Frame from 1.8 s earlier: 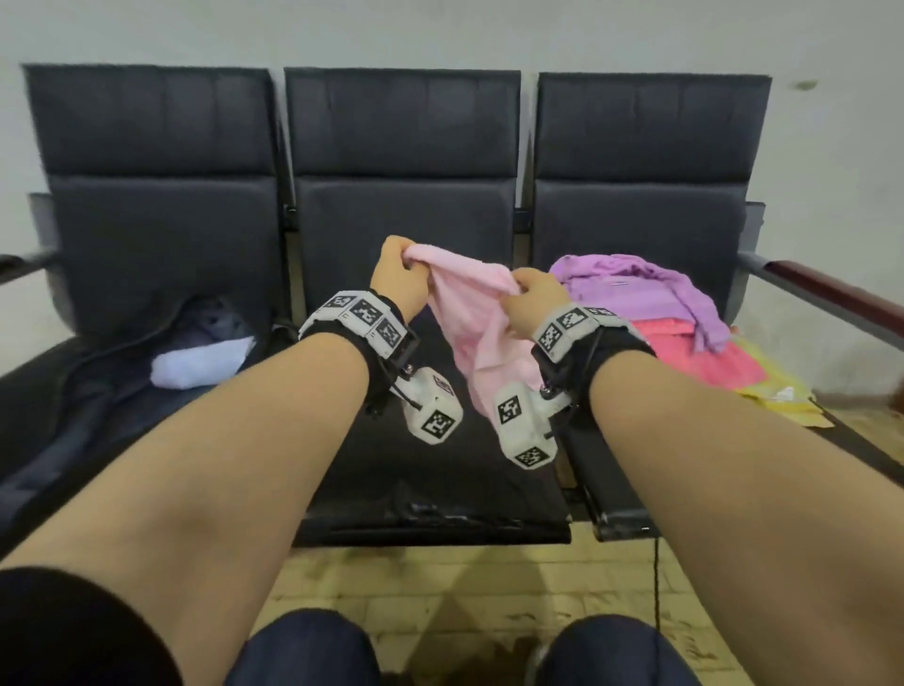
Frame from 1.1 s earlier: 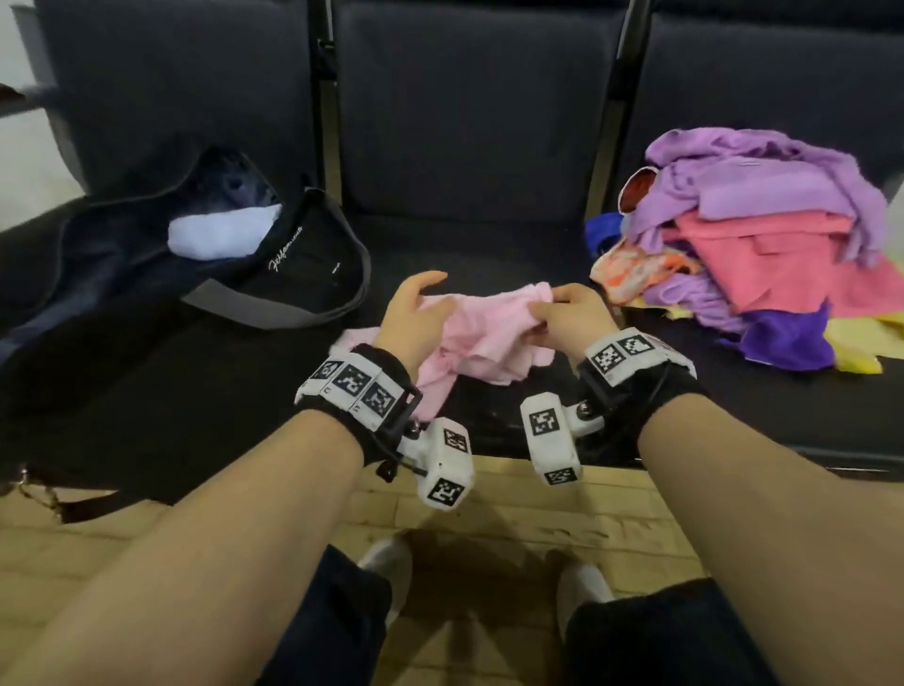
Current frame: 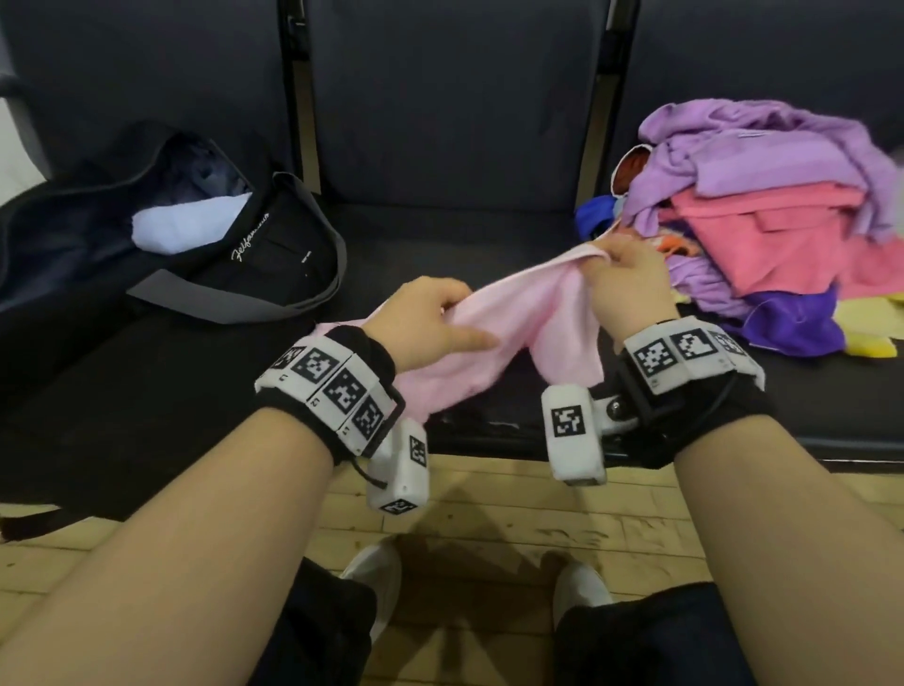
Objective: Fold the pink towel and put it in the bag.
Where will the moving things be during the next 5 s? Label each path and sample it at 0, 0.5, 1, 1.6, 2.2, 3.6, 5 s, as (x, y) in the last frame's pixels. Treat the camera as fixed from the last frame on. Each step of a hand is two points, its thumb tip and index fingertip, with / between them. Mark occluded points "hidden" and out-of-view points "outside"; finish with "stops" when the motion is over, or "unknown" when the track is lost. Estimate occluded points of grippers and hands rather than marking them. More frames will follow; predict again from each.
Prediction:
light pink towel: (516, 318) (489, 344) (507, 350) (532, 296) (516, 341) (530, 314) (510, 327)
left hand: (501, 331)/(475, 326) (481, 308)/(497, 300) (509, 312)/(497, 316) (388, 302)/(399, 307) (486, 304)/(491, 293) (471, 297)/(454, 307) (494, 260)/(494, 263)
right hand: (583, 256)/(570, 259) (493, 326)/(489, 286) (521, 311)/(487, 302) (664, 188)/(639, 215) (519, 300)/(513, 309) (620, 243)/(613, 257) (531, 267)/(519, 268)

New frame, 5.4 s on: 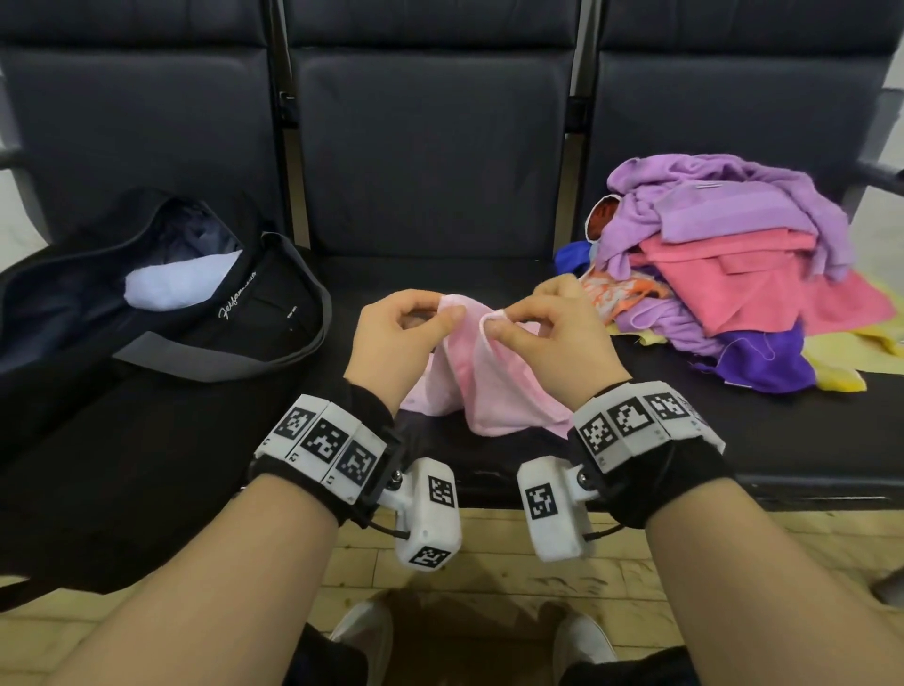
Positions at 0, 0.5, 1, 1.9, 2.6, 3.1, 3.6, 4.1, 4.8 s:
light pink towel: (480, 375) (489, 388) (491, 388) (461, 359) (452, 375) (458, 370) (455, 375) (464, 366) (495, 284)
left hand: (458, 305)/(453, 300) (472, 326)/(481, 319) (490, 327)/(483, 326) (336, 280)/(353, 277) (315, 282)/(326, 283) (320, 285)/(333, 284) (288, 296)/(295, 296) (293, 296)/(301, 295) (311, 166)/(327, 171)
right hand: (488, 318)/(490, 318) (487, 318)/(481, 322) (491, 324)/(499, 334) (542, 351)/(586, 396) (619, 395)/(629, 395) (639, 381)/(643, 378) (614, 361)/(620, 382) (644, 328)/(656, 305) (745, 183)/(753, 176)

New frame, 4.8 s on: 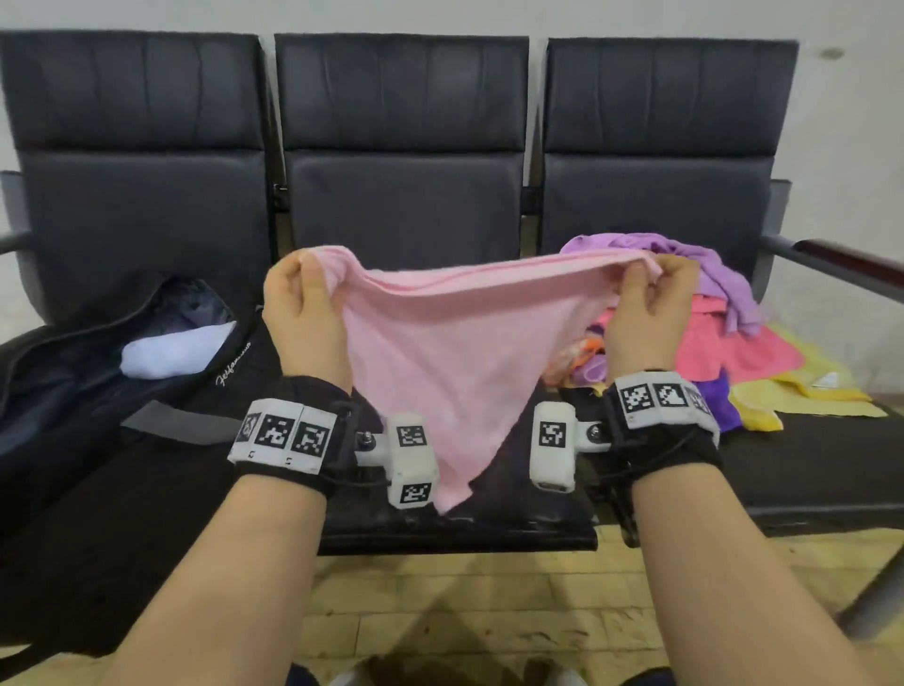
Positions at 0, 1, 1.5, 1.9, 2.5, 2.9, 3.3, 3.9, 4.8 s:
light pink towel: (459, 354) (460, 430) (443, 422) (449, 415) (474, 407) (466, 437) (458, 441) (465, 448) (472, 443)
left hand: (310, 266)/(323, 268) (270, 342)/(281, 343) (265, 340)/(274, 336) (263, 345)/(273, 339) (369, 325)/(374, 350) (451, 379)/(447, 396) (443, 363)/(433, 400) (468, 402)/(453, 395) (449, 410)/(459, 399)
right hand: (642, 274)/(644, 270) (601, 343)/(603, 362) (584, 382)/(584, 374) (591, 347)/(591, 343) (570, 332)/(574, 336) (478, 372)/(483, 373) (470, 374)/(471, 376) (488, 414)/(448, 402) (494, 424)/(475, 382)

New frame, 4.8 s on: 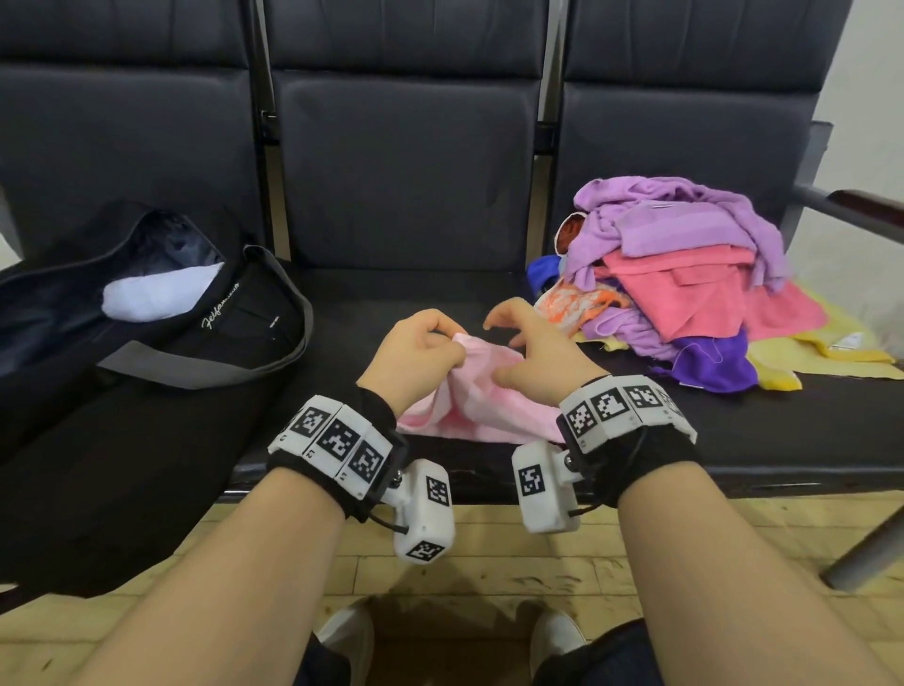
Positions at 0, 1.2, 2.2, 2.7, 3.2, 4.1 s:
light pink towel: (477, 393) (471, 284) (458, 273) (429, 362) (426, 372) (426, 384)
left hand: (453, 358)/(464, 345) (378, 185)/(357, 161) (351, 158)/(340, 142) (377, 382)/(380, 378) (392, 425)/(383, 412) (377, 421)/(378, 422)
right hand: (501, 374)/(482, 329) (563, 173)/(587, 163) (553, 155)/(558, 139) (506, 384)/(505, 386) (511, 438)/(517, 419) (502, 423)/(498, 419)

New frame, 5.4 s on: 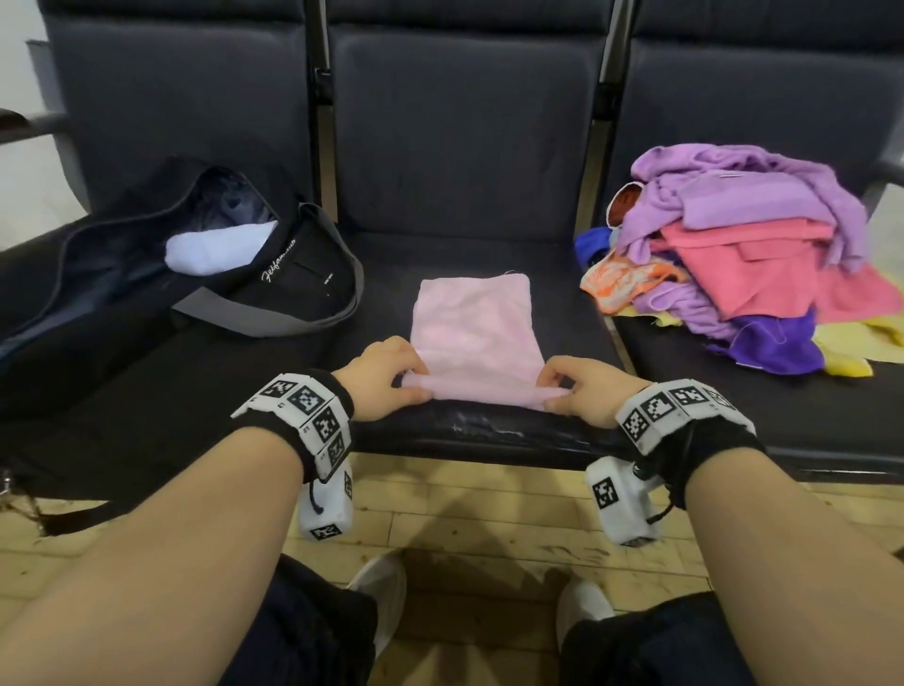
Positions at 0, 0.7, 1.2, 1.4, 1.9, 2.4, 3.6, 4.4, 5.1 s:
light pink towel: (476, 342) (476, 354) (477, 352) (475, 350) (477, 361) (482, 374) (488, 390) (489, 331) (491, 311)
left hand: (429, 394)/(428, 381) (419, 363)/(414, 374) (450, 367)/(430, 375) (437, 410)/(427, 378) (428, 347)/(414, 364) (440, 368)/(434, 370) (434, 358)/(419, 357) (429, 326)/(441, 306) (416, 311)/(432, 271)
right hand: (546, 403)/(541, 391) (549, 376)/(539, 360) (535, 378)/(530, 383) (530, 408)/(523, 382) (549, 351)/(553, 356) (548, 368)/(524, 375) (542, 362)/(551, 360) (549, 340)/(540, 309) (560, 317)/(547, 285)

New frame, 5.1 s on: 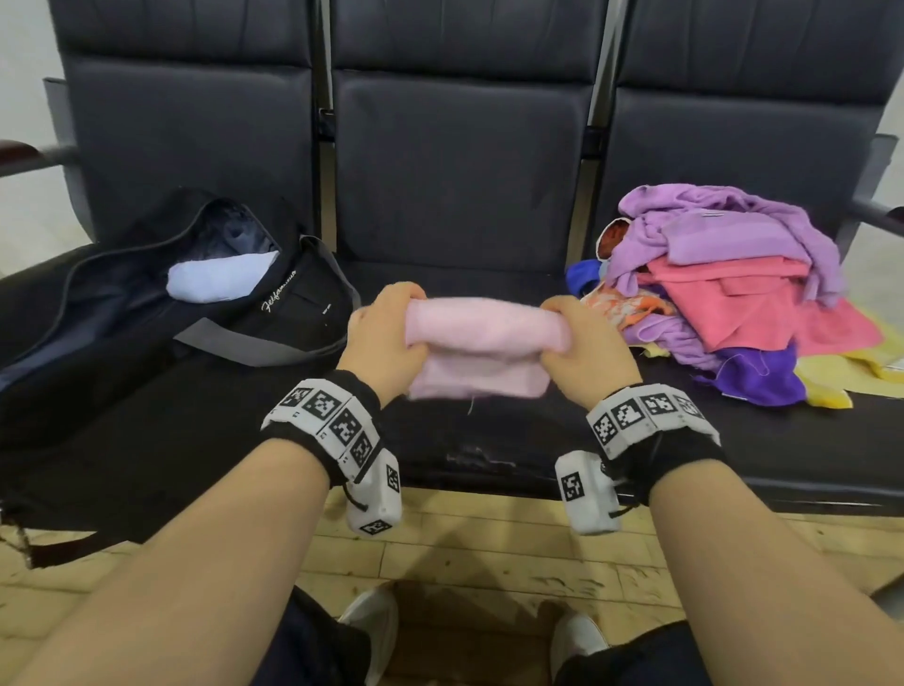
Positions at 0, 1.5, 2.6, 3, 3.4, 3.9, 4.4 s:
light pink towel: (483, 344) (482, 411) (474, 364) (467, 355) (458, 361) (434, 313) (238, 221)
left hand: (411, 343)/(427, 305) (444, 379)/(442, 386) (417, 381)/(409, 342) (403, 383)/(408, 336) (392, 314)/(386, 329) (364, 279)/(351, 282) (102, 166)/(77, 175)
right hand: (550, 350)/(538, 319) (529, 396)/(520, 392) (525, 394)/(539, 367) (530, 391)/(525, 349) (520, 324)/(505, 351) (493, 296)/(504, 287) (328, 201)/(347, 166)

